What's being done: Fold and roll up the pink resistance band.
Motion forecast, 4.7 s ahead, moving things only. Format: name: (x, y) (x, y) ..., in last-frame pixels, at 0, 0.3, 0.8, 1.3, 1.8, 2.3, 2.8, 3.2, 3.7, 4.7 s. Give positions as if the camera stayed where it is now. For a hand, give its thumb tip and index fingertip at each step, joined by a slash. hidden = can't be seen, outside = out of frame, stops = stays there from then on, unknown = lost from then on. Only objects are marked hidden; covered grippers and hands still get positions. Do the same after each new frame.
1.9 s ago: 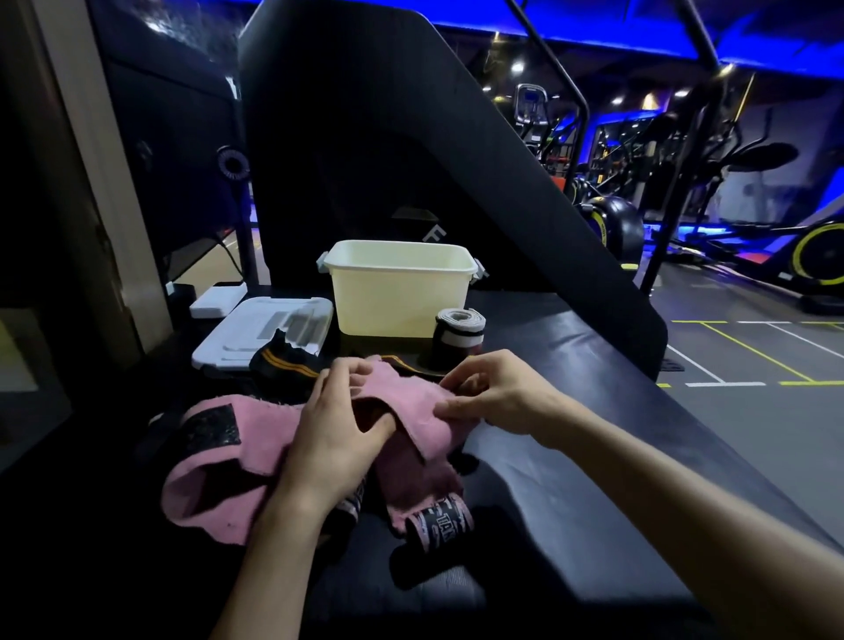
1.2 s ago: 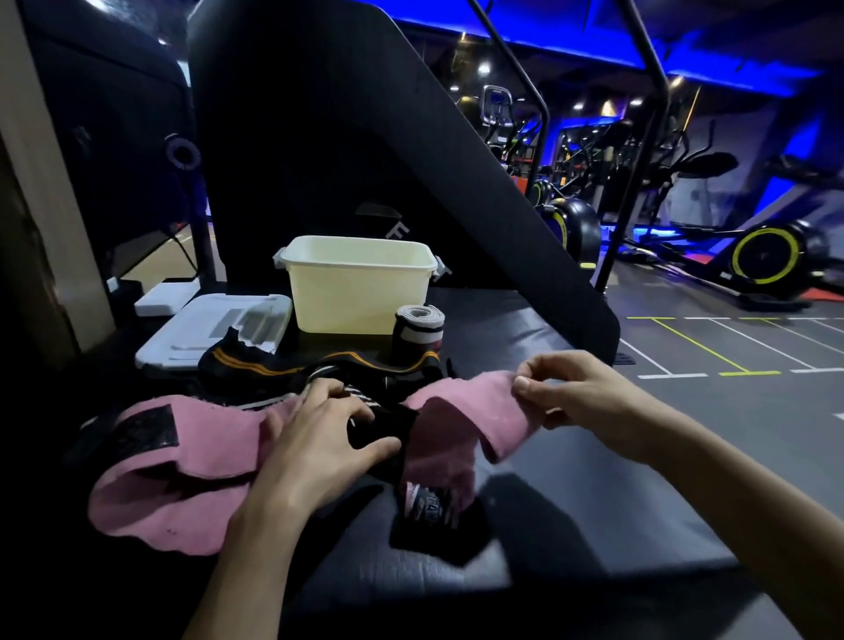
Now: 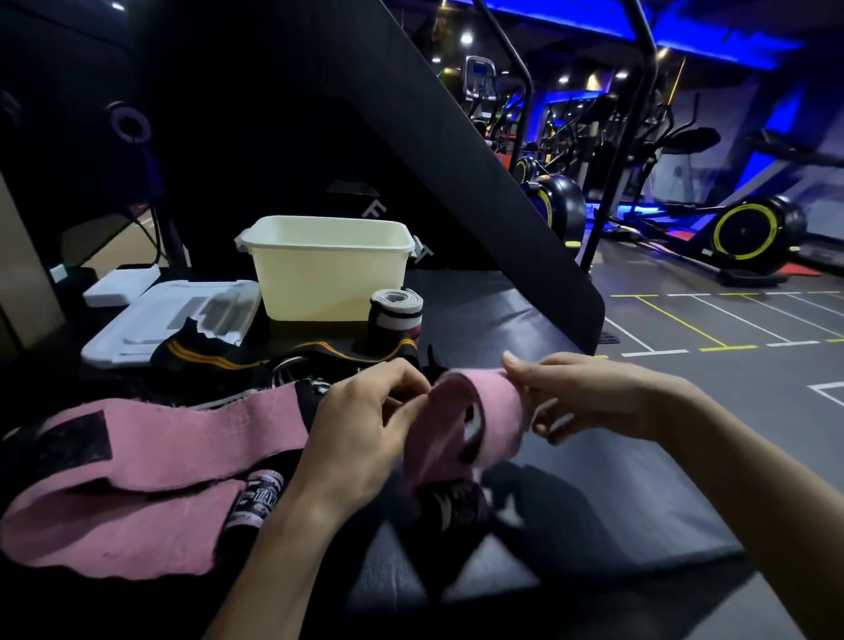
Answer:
pink band with patterned end: (462, 416) (457, 407) (516, 383) (506, 426) (526, 436) (571, 532) stops
pink band with black velcro patch: (132, 482) (132, 482) (132, 482) (132, 482) (132, 482) (132, 482) (119, 474) (322, 338) (348, 345) (524, 382)
left hand: (435, 398)/(429, 400) (431, 384)/(427, 385) (461, 430)/(459, 432) (498, 465)/(495, 458) (506, 480)/(519, 463) (354, 416)/(363, 354) (301, 413)/(308, 328) (310, 410)/(259, 294) (250, 402)/(252, 390) (514, 422)/(535, 403)
right hand: (494, 362)/(511, 410) (472, 365)/(473, 373) (604, 227)/(615, 227) (494, 304)/(493, 300) (487, 354)/(496, 358) (415, 357)/(422, 364) (286, 403)/(303, 399) (397, 271)/(400, 275) (521, 267)/(513, 268) (520, 300)/(503, 268)

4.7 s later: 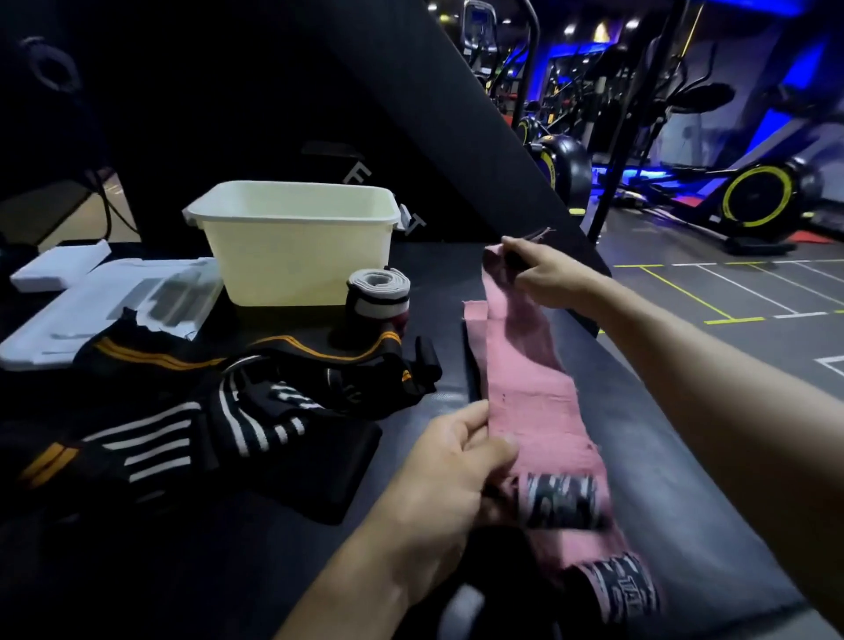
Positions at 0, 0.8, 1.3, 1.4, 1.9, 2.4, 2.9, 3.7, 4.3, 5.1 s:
pink band with patterned end: (580, 548) (580, 548) (580, 548) (580, 548) (580, 548) (582, 591) (621, 582) (530, 557) (533, 555) (529, 498)
pink band with black velcro patch: (530, 383) (529, 396) (524, 393) (529, 399) (550, 419) (560, 435) (560, 432) (585, 440) (587, 443) (577, 440)
left hand: (520, 446)/(546, 422) (524, 463)/(545, 441) (555, 528)/(565, 462) (555, 529)/(565, 461) (558, 522)/(537, 500) outside outside outside/(753, 565) outside (592, 573)/(586, 479)
right hand: (526, 282)/(506, 243) (471, 327)/(480, 324) (554, 482)/(551, 442) (576, 522)/(576, 495) (683, 592)/(647, 583) (658, 581)/(673, 545) (672, 585)/(648, 535) (716, 631)/(732, 514) (732, 639)/(745, 516) outside/(792, 566)

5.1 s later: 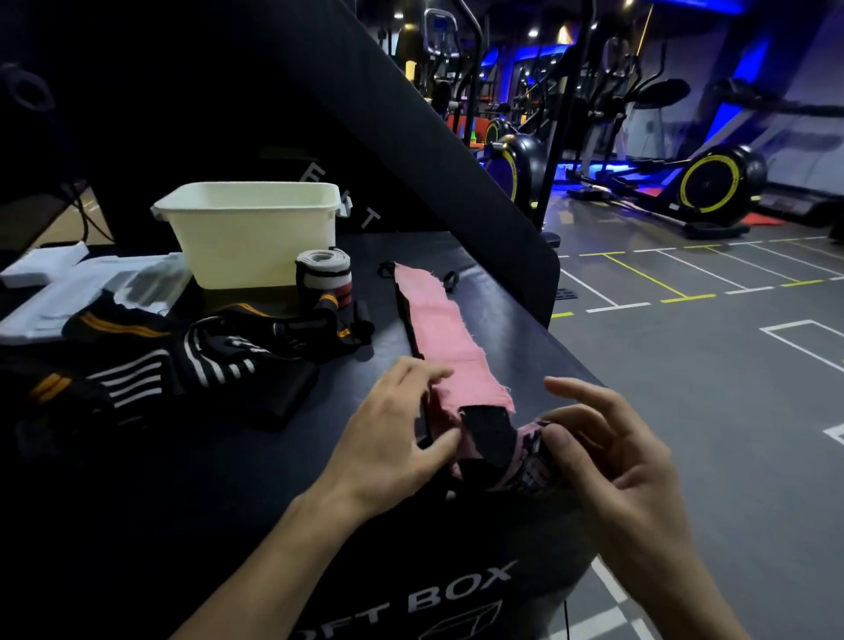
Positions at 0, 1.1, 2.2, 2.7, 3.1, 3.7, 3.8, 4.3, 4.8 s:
pink band with patterned end: (442, 416) (449, 400) (454, 391) (451, 384) (453, 383) (437, 381) (435, 382) (430, 377) (437, 391)
pink band with black velcro patch: (451, 350) (481, 360) (489, 357) (488, 360) (491, 359) (465, 354) (461, 355) (452, 338) (455, 337)
left hand: (457, 437)/(457, 375) (442, 341)/(442, 317) (444, 324)/(456, 309) (449, 279)/(434, 318) (457, 295)/(446, 304) (433, 297)/(430, 300) (421, 296)/(419, 296) (412, 287)/(407, 285) (460, 347)/(417, 351)
right hand: (549, 436)/(546, 388) (563, 412)/(543, 359) (572, 412)/(551, 351) (568, 412)/(546, 354) (566, 413)/(545, 355) (521, 434)/(510, 371) (518, 435)/(507, 373) (498, 424)/(488, 371) (495, 444)/(480, 393)

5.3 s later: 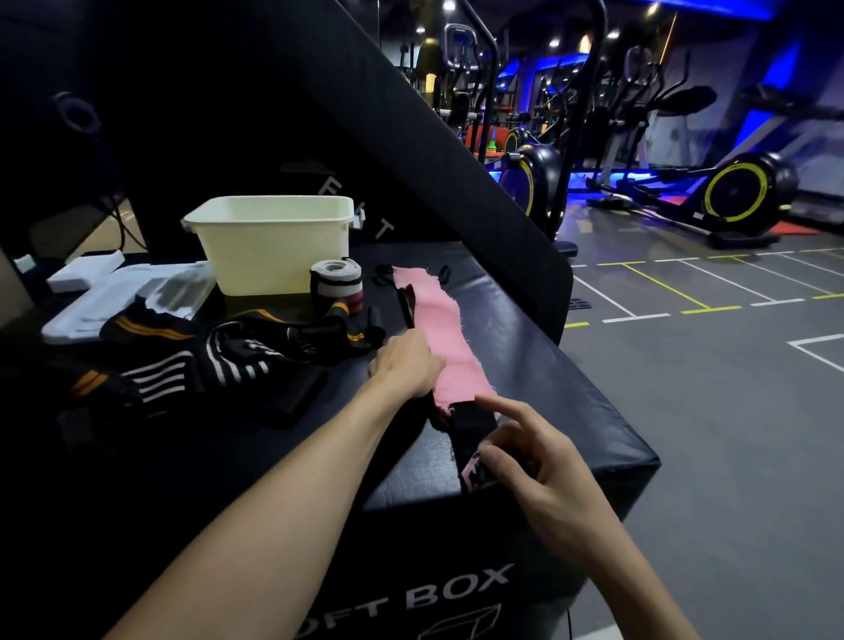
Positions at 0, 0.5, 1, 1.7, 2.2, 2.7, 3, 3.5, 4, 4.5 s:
pink band with patterned end: (438, 412) (443, 414) (430, 387) (414, 384) (414, 391) stops
pink band with black velcro patch: (448, 343) (456, 350) (443, 351) (435, 349) (436, 352) (436, 353) (436, 352) (435, 354) (434, 353) (430, 349)
left hand: (440, 358)/(417, 358) (455, 346)/(445, 338) (477, 479)/(472, 467) (436, 470)/(429, 462) (433, 495)/(428, 489) (443, 502)/(439, 486) (440, 503)/(437, 493) (444, 512)/(436, 502) (448, 488)/(442, 482) (448, 474)/(443, 470)
right hand: (484, 448)/(474, 401) (486, 449)/(485, 404) (491, 451)/(491, 418) (466, 471)/(465, 458) (454, 476)/(461, 483) (456, 477)/(467, 493) (454, 481)/(464, 499) (448, 504)/(457, 500) (452, 488)/(459, 494) (448, 487)/(455, 484)

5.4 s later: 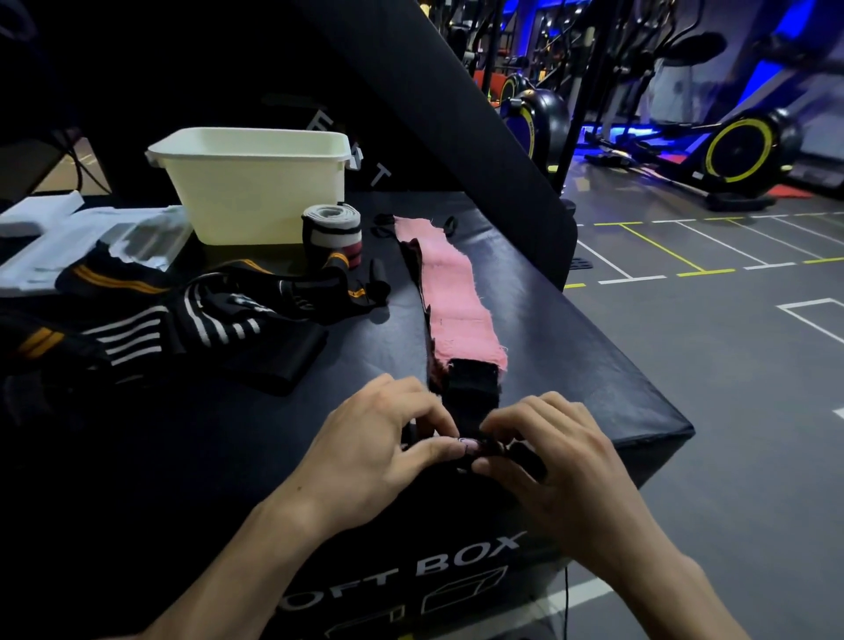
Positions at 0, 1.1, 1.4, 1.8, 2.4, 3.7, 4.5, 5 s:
pink band with black velcro patch: (455, 303) (450, 311) (448, 311) (448, 311) (445, 315) (447, 326) (444, 321) (448, 328)
left hand: (475, 443)/(456, 436) (476, 429)/(456, 424) (475, 432)/(455, 418) (471, 421)/(453, 409) (477, 428)/(476, 377) (472, 428)/(461, 410) (472, 423)/(460, 408) (467, 407)/(455, 389)
right hand: (478, 452)/(487, 436) (481, 436)/(482, 431) (475, 421)/(473, 422) (471, 437)/(485, 418) (486, 430)/(487, 423) (474, 436)/(482, 416) (470, 404)/(460, 399) (467, 433)/(465, 398)

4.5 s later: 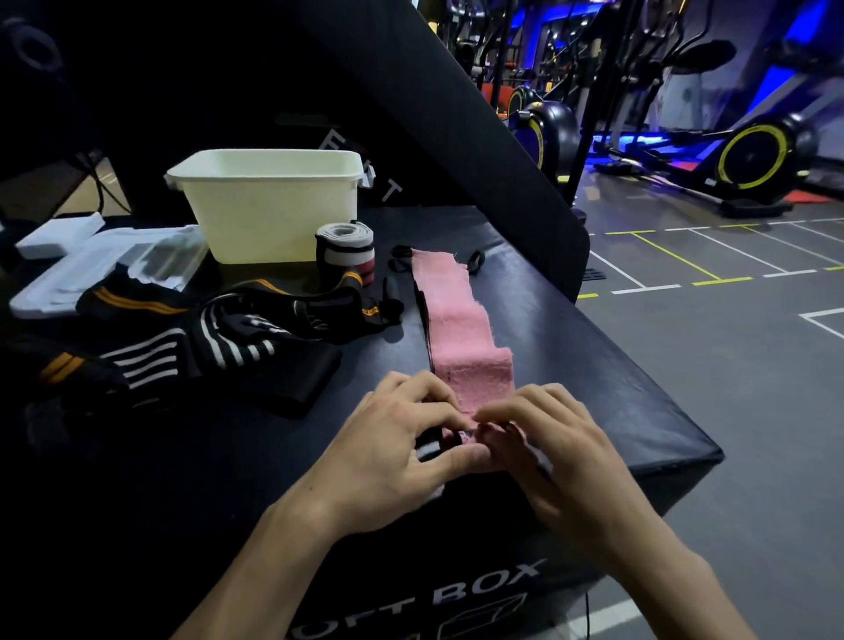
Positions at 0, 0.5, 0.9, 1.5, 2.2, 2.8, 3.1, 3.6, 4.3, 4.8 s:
pink band with black velcro patch: (462, 343) (465, 350) (472, 366) (467, 366) (473, 369) (470, 367) (473, 368) (476, 376) (486, 364) (495, 369)
left hand: (492, 451)/(478, 432) (487, 435)/(474, 414) (456, 322)/(435, 332) (437, 300)/(425, 294) (449, 292)/(462, 292) (447, 294)/(447, 281) (467, 302)/(481, 306) (504, 343)/(507, 337) (510, 326)/(509, 326) (538, 367)/(522, 361)
right hand: (490, 430)/(479, 424) (487, 460)/(484, 423) (505, 472)/(496, 439) (500, 458)/(491, 433) (500, 450)/(489, 427) (498, 445)/(488, 424) (498, 439)/(486, 420) (499, 437)/(487, 428) (531, 410)/(514, 397) (553, 407)/(532, 393)

